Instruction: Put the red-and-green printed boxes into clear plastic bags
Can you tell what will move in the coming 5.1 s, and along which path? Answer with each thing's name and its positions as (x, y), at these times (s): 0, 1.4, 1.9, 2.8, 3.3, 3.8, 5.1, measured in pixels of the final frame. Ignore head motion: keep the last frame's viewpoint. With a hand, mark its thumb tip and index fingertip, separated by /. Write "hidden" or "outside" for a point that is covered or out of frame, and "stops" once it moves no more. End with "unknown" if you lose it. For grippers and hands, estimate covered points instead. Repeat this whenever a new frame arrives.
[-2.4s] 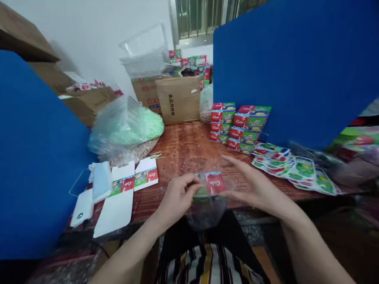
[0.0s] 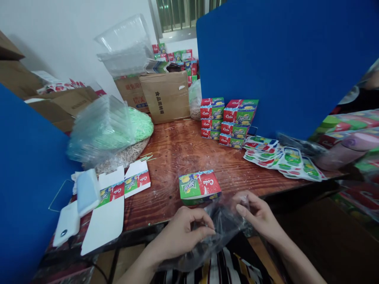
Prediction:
clear plastic bag: (210, 233) (195, 176) (193, 171) (198, 175) (198, 178) (199, 180) (202, 199)
left hand: (215, 233)/(214, 236) (183, 172)/(178, 177) (182, 171)/(177, 174) (175, 193)/(177, 187) (185, 207)/(179, 199) (190, 205)/(172, 178) unknown
right hand: (240, 208)/(237, 204) (210, 171)/(213, 173) (206, 166)/(211, 168) (221, 183)/(222, 182) (221, 198)/(224, 202) (214, 196)/(218, 170) (208, 182)/(205, 182)

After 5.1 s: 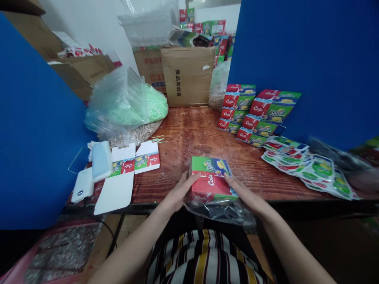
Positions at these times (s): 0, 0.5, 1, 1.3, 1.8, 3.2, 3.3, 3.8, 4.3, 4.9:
red-and-green printed box: (210, 179) (210, 195) (212, 186) (224, 187) (223, 186) (222, 187) (222, 187) (221, 186) (223, 186) (213, 165)
clear plastic bag: (213, 192) (215, 207) (216, 201) (226, 203) (227, 206) (226, 204) (226, 204) (225, 202) (225, 199) (214, 170)
right hand: (224, 176)/(218, 175) (234, 230)/(242, 206) (243, 220)/(241, 221) (256, 226)/(255, 226) (263, 246)/(268, 248) unknown

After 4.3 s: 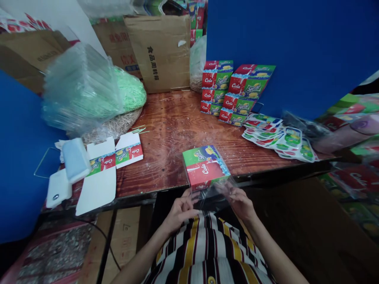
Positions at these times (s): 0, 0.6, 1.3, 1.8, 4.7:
red-and-green printed box: (205, 166) (193, 147) (190, 144) (192, 146) hidden
clear plastic bag: (208, 178) (194, 152) (190, 146) (192, 147) hidden
left hand: (198, 213)/(190, 215) (174, 165)/(170, 170) (170, 151)/(169, 157) (177, 152)/(172, 141) (202, 175)/(208, 174)
right hand: (232, 196)/(233, 201) (219, 155)/(216, 159) (213, 143)/(212, 149) (217, 141)/(212, 141) (339, 106)/(334, 104)

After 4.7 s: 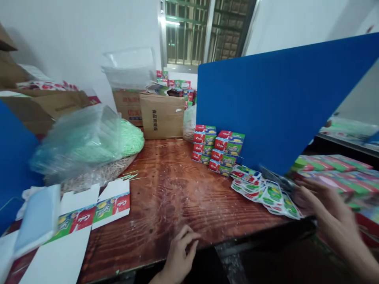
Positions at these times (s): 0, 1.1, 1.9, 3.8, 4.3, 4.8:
red-and-green printed box: (230, 140) (232, 138) (214, 216) (163, 219) stops
red-and-green printed box: (227, 149) (230, 152) (203, 187) hidden hidden (229, 208)
clear plastic bag: hidden hidden hidden hidden (36, 207) (62, 187)
left hand: (196, 239)/(202, 237) (227, 143)/(218, 146) (209, 245)/(187, 212) (130, 208)/(132, 195) (52, 217)/(52, 217) (70, 188)/(74, 193)
right hand: (291, 177)/(288, 172) (246, 140)/(233, 143) (234, 205)/(220, 193) unknown

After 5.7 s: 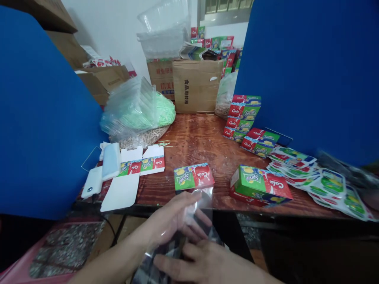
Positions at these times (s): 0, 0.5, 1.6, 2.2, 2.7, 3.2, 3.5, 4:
clear plastic bag: (181, 237) (174, 237) (196, 233) (183, 260) (190, 163) (190, 160) (192, 164) (195, 164)
left hand: (199, 193)/(202, 205) (168, 222)/(189, 196) (184, 220)/(183, 222) (175, 221)/(168, 229) (175, 167)/(175, 169) unknown
right hand: outside/(170, 283) (217, 194)/(218, 170) (212, 185)/(212, 191) (212, 212)/(215, 219) (206, 163)/(207, 166) (204, 162)/(207, 166) (214, 171)/(214, 173) (211, 195)/(215, 196)

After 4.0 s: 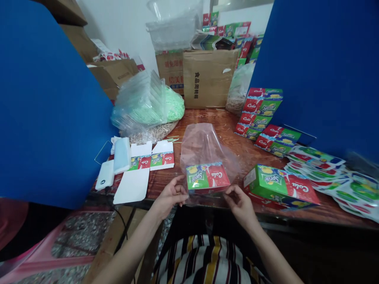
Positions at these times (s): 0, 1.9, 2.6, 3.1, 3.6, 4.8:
red-and-green printed box: (208, 179) (205, 174) (205, 180) (204, 197) (202, 189) (205, 191)
clear plastic bag: (207, 162) (207, 168) (207, 184) (205, 206) (204, 199) (207, 203)
left hand: (189, 196)/(185, 177) (205, 193)/(183, 167) (195, 181)/(197, 184) (181, 218)/(179, 201) (181, 205)/(181, 212) (184, 212)/(188, 209)
right hand: (225, 195)/(229, 196) (225, 179)/(216, 169) (223, 178)/(213, 179) (224, 234)/(226, 211) (222, 213)/(225, 203) (234, 215)/(226, 210)

